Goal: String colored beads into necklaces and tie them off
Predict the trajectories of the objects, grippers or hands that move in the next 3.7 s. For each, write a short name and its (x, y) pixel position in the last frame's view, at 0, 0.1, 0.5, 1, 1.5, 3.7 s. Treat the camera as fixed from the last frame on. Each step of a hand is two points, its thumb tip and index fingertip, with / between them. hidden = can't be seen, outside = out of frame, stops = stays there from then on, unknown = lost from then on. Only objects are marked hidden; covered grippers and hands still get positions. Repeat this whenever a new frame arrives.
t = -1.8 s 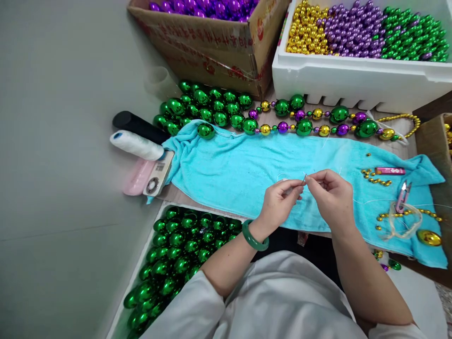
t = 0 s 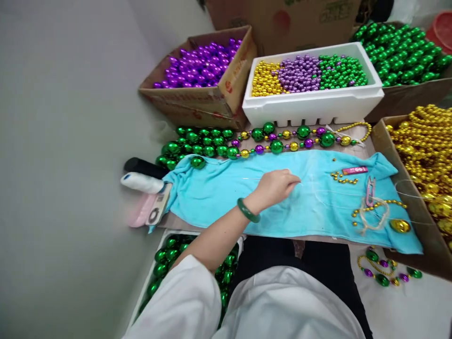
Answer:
long beading needle with thread: (299, 182) (306, 182) (296, 184) (316, 181) (308, 179) (320, 170)
left hand: (295, 183)/(300, 183) (302, 185)/(305, 186) (296, 188)/(298, 185) (304, 138)/(306, 135) (330, 116)/(324, 119) (293, 139)/(300, 133)

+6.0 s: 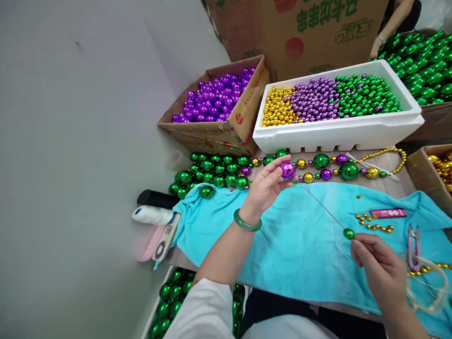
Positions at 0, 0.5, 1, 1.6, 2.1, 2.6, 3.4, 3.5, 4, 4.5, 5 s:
long beading needle with thread: (328, 212) (335, 226) (335, 228) (337, 225) (337, 225) (324, 207) (337, 206) (339, 207) (334, 224) (327, 228) (325, 222)
small green bead: (348, 234) (360, 253) (353, 246) (352, 240) (353, 241) (341, 235) (357, 231) (361, 233) (359, 252) (352, 254) (344, 248)
large purple bead: (287, 170) (300, 194) (314, 208) (316, 204) (317, 208) (332, 220) (348, 220) (350, 221) (346, 238) (339, 241) (336, 235)
small gold bead: hidden hidden hidden hidden hidden hidden hidden hidden (305, 197) (300, 202) (326, 226)
left hand: (284, 168)/(288, 157) (299, 200)/(298, 181) (325, 222)/(311, 196) (327, 219)/(313, 194) (330, 224)/(315, 198) (348, 239)/(337, 215) (298, 113)/(299, 108) (306, 124)/(309, 119) (303, 197)/(305, 190) (296, 201)/(298, 197) (323, 234)/(319, 209)
right hand: (354, 243)/(351, 242) (368, 267)/(365, 263) (358, 257)/(356, 255) (359, 250)/(355, 249) (358, 249)/(355, 250) (344, 243)/(342, 242) (361, 238)/(358, 238) (365, 240)/(361, 240) (367, 262)/(364, 263) (361, 265)/(357, 266) (348, 258)/(347, 257)

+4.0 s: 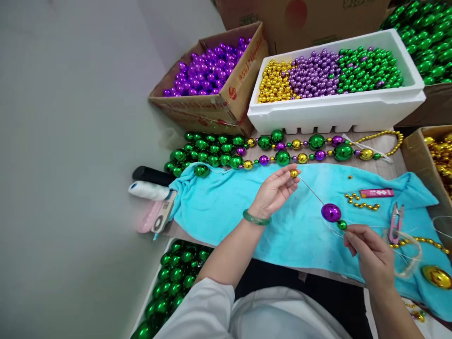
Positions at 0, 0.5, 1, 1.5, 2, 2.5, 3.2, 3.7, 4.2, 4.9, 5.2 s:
long beading needle with thread: (321, 201) (314, 204) (313, 198) (311, 197) (309, 198) (307, 198) (303, 197) (304, 198) (309, 204) (314, 208) (303, 201)
small green bead: (342, 225) (335, 227) (328, 222) (325, 221) (324, 222) (322, 222) (322, 223) (325, 223) stops
large purple bead: (331, 213) (324, 216) (321, 211) (318, 210) (316, 211) (314, 211) (313, 211) (315, 210) (316, 214) (318, 216) (312, 212)
small gold bead: (294, 173) (288, 177) (312, 201) (313, 199) (311, 200) (310, 201) (306, 201) (307, 200) (311, 207) (315, 210) (305, 202)
large green bead: hidden hidden hidden hidden hidden (224, 154) (263, 171) (269, 173) (287, 195) (292, 199) (292, 189)
left hand: (292, 173)/(294, 166) (285, 176)/(287, 172) (307, 206)/(307, 185) (244, 161)/(236, 160) (244, 156)/(234, 149) (231, 162)/(226, 157) (254, 166)/(264, 167) (262, 170)/(270, 167) (291, 205)/(290, 181) (296, 211)/(298, 183) (280, 182)/(290, 175)
right hand: (348, 233)/(345, 234) (342, 235)/(339, 237) (331, 230)/(331, 229) (327, 228)/(328, 227) (326, 228)/(326, 229) (324, 229)/(325, 228) (326, 231)/(325, 231) (330, 230)/(329, 232) (327, 228)/(326, 227) (325, 229)/(325, 223) (326, 226)/(326, 214)

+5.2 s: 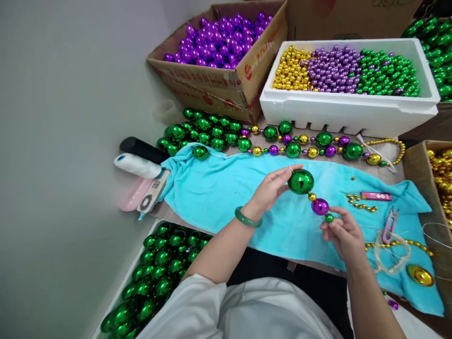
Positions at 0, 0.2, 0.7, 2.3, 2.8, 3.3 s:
long beading needle with thread: (311, 195) (308, 194) (303, 184) (329, 162) (334, 165) (319, 180)
small green bead: (329, 218) (325, 211) hidden (320, 213) stops
large green bead: (301, 182) (299, 186) (307, 193) (323, 187) stops
left hand: (294, 173)/(302, 168) (294, 174)/(298, 173) (301, 177)/(308, 180) (319, 94)/(322, 90) (332, 78)/(336, 76) (295, 146)/(303, 145)
right hand: (329, 221)/(328, 211) (326, 212)/(324, 207) (315, 200)/(313, 189) (336, 191)/(330, 188) (342, 192)/(337, 189) (336, 207)/(332, 203)

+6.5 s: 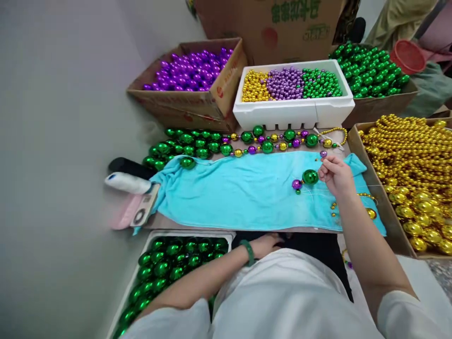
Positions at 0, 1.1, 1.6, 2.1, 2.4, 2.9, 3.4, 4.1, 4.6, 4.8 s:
long beading needle with thread: hidden hidden (300, 159) (297, 170) (296, 176) (289, 179) (289, 180) (291, 180) (280, 167) (278, 165)
small light purple bead: (323, 154) hidden (304, 169) (307, 181) (310, 189) (303, 191) (298, 187) (300, 187) (295, 183) (291, 182)
large gold bead: hidden hidden hidden (346, 155) (272, 157) (265, 157) (269, 160) (274, 161) (288, 175) (284, 173)
left hand: (284, 240)/(283, 241) (354, 189)/(363, 185) (417, 206)/(423, 200) (349, 160)/(347, 147) (270, 157)/(272, 151) (264, 158)/(263, 151) (269, 161)/(264, 151) (273, 162)/(268, 148) (287, 169)/(287, 168) (282, 164)/(285, 166)

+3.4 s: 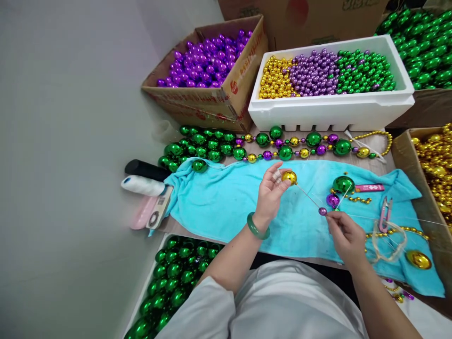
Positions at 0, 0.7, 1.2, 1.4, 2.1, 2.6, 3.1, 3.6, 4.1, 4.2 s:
long beading needle with thread: (311, 199) (314, 200) (302, 186) (299, 183) (323, 186) (344, 177) (314, 184) (311, 188) stops
small light purple bead: (323, 211) (325, 211) (319, 206) (314, 203) (337, 200) (355, 197) (333, 205) (330, 208) stops
large gold bead: (289, 178) (296, 183) (312, 197) (307, 193) (331, 195) (349, 186) (323, 195) (320, 198) stops
small green bead: hidden hidden hidden hidden hidden (345, 88) (289, 157) (287, 160) (286, 161) (288, 164)
left hand: (289, 181)/(283, 164) (296, 188)/(289, 163) (312, 194)/(312, 190) (307, 186)/(310, 187) (336, 88)/(341, 89) (343, 89)/(351, 83) (286, 155)/(293, 151) (287, 163)/(286, 154) (293, 168)/(283, 152) (295, 170)/(283, 149)
right hand: (328, 220)/(325, 219) (330, 216)/(327, 216) (321, 209)/(321, 212) (317, 207)/(317, 209) (340, 203)/(337, 203) (356, 201)/(354, 200) (338, 212)/(336, 213) stops

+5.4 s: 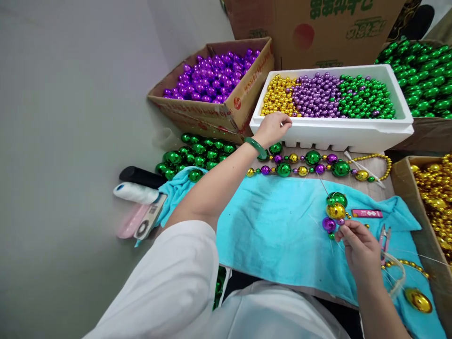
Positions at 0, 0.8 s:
long beading needle with thread: (330, 200) (304, 212)
small light purple bead: (341, 221) (318, 225)
large gold bead: (335, 211) (307, 215)
small green bead: (331, 202) (298, 206)
left hand: (289, 127)/(292, 128) (305, 186)/(305, 182)
right hand: (342, 226)/(342, 225) (323, 229)/(321, 230)

